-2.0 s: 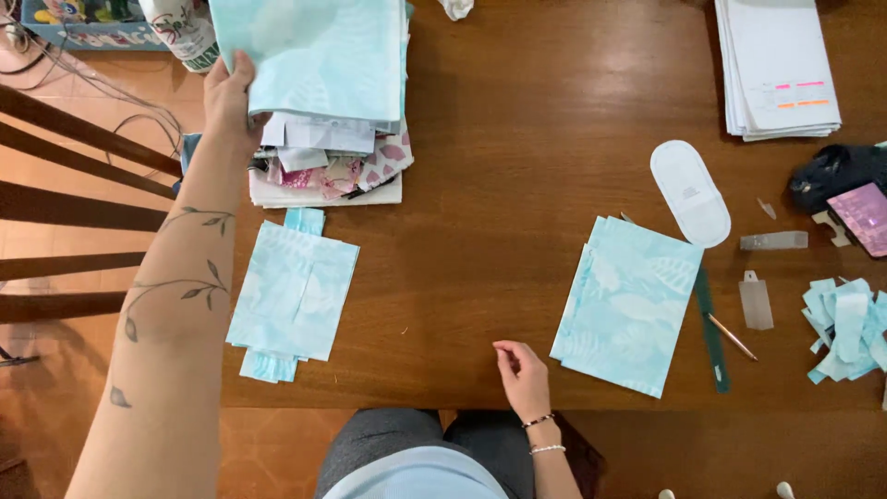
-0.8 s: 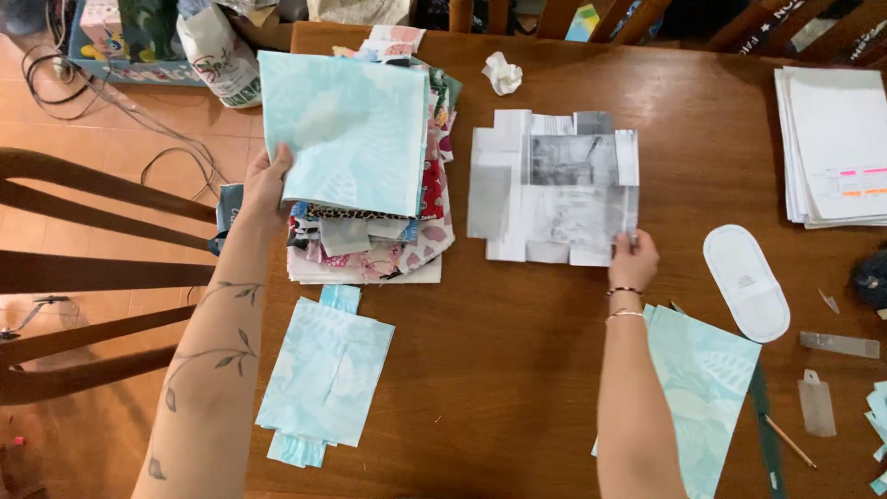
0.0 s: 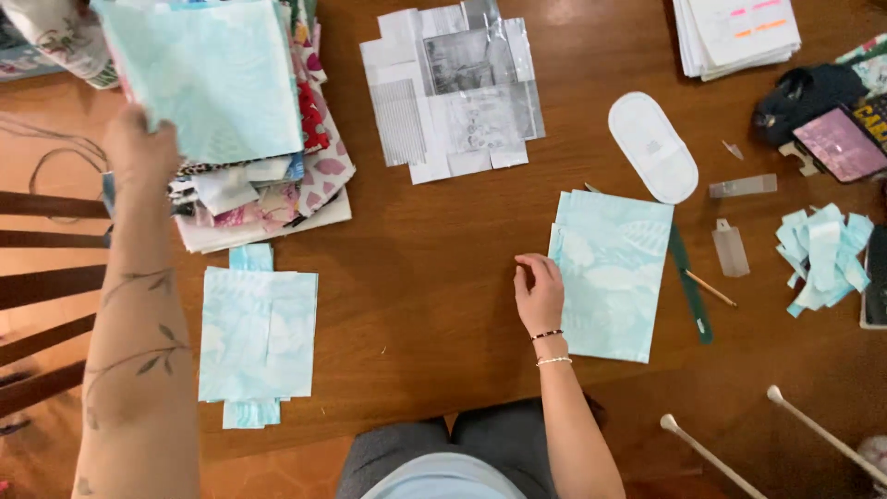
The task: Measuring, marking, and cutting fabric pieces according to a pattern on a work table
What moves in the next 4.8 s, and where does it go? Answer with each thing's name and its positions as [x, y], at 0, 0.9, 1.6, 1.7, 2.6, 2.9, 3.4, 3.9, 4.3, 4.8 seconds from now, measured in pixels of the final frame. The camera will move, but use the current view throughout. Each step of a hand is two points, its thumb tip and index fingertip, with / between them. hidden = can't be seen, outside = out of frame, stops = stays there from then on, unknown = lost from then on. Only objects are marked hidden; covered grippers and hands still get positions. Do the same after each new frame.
folded pale turquoise fabric piece: [208, 80] [420, 59] [392, 87] [457, 155] stops
taped paper pattern: [452, 91] [473, 96] [516, 49] [490, 61] [517, 132] stops
large turquoise leaf-print fabric: [610, 274] [610, 274] [610, 274] [610, 274] [597, 267] [580, 258] [467, 301] [490, 299] [501, 290] [511, 300]
left hand: [161, 124]/[156, 130] [367, 116]/[360, 115] [376, 136]/[360, 145] [386, 153]/[363, 164] [540, 306]/[538, 298] [541, 334]/[530, 320] [453, 347]/[454, 340] [439, 338]/[434, 327] [410, 367]/[396, 354] [495, 332]/[473, 330]
right hand: [521, 267]/[516, 259] [521, 129]/[536, 120] [590, 99]/[610, 90] [579, 97]/[599, 83] [554, 321]/[578, 283] [563, 304]/[571, 277] [470, 348]/[467, 328] [556, 293]/[552, 284] [608, 294]/[614, 281] [579, 365]/[563, 348]

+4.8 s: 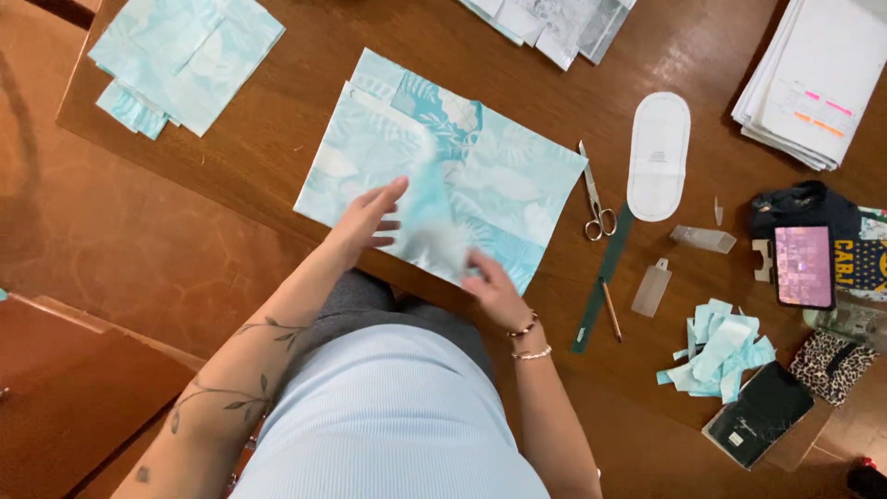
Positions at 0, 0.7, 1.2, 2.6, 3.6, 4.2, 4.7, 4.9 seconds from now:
large turquoise leaf-print fabric: [443, 173] [426, 197] [416, 191] [434, 165] [435, 165] [435, 168] [418, 174] [407, 206]
left hand: [407, 178]/[393, 189] [340, 217]/[342, 233] [262, 210]/[259, 204] [451, 103]/[458, 52] [392, 284]/[416, 245] [269, 247]/[278, 236] [232, 238]/[232, 233] [200, 230]/[200, 237]
right hand: [461, 280]/[459, 261] [485, 217]/[497, 204] [671, 242]/[665, 246] [431, 326]/[441, 249] [459, 289]/[454, 273] [547, 329]/[530, 307] [640, 341]/[622, 319] [668, 355]/[672, 343]

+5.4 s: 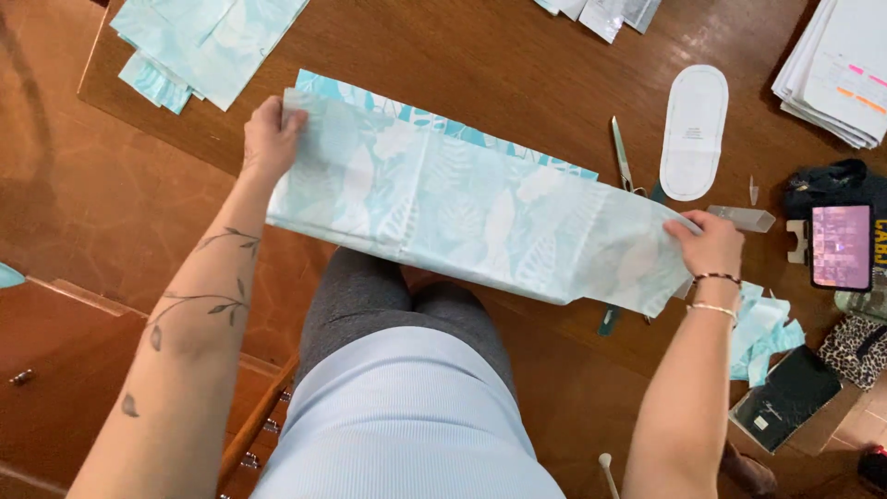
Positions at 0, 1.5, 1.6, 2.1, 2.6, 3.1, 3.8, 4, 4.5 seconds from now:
large turquoise leaf-print fabric: [464, 201] [456, 189] [455, 189] [452, 193] [449, 191] [452, 196] [454, 199] [465, 199] [458, 196]
left hand: [299, 113]/[292, 118] [306, 96]/[297, 112] [305, 97]/[295, 110] [302, 97]/[295, 112] [305, 92]/[292, 114] [305, 93]/[291, 113] [304, 93]/[293, 111] [305, 106]/[299, 104] [303, 101]/[298, 109]
right hand: [667, 221]/[679, 219] [542, 155]/[549, 162] [542, 155]/[551, 161] [547, 157]/[553, 163] [540, 163]/[561, 162] [585, 179]/[595, 184] [583, 185]/[590, 183] stops

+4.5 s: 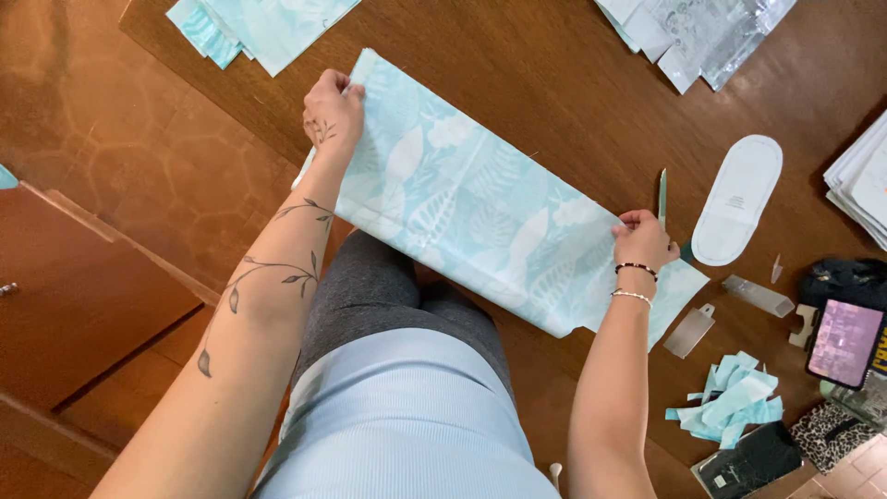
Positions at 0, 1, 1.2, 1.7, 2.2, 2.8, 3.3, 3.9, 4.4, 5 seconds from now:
large turquoise leaf-print fabric: [485, 208] [480, 192] [483, 179] [503, 194] stops
green plastic ruler: [686, 252] [686, 252] [686, 252] [686, 252] [686, 252] [686, 252] [686, 252] [595, 346] [717, 319] [472, 177]
left hand: [356, 87]/[350, 95] [463, 205]/[466, 166] [472, 197]/[472, 151] [397, 214]/[372, 140] [395, 218]/[372, 141] [407, 219]/[376, 138] [489, 230]/[514, 173] [481, 229]/[503, 169] [487, 226]/[504, 163] [460, 160]/[484, 124]
right hand: [617, 228]/[619, 225] [469, 167]/[472, 133] [476, 154]/[487, 118] [477, 154]/[500, 115] [401, 203]/[401, 169] [520, 289]/[546, 264] [548, 297]/[566, 281] [587, 355]/[606, 357] [653, 373]/[660, 381] [447, 252]/[468, 237]

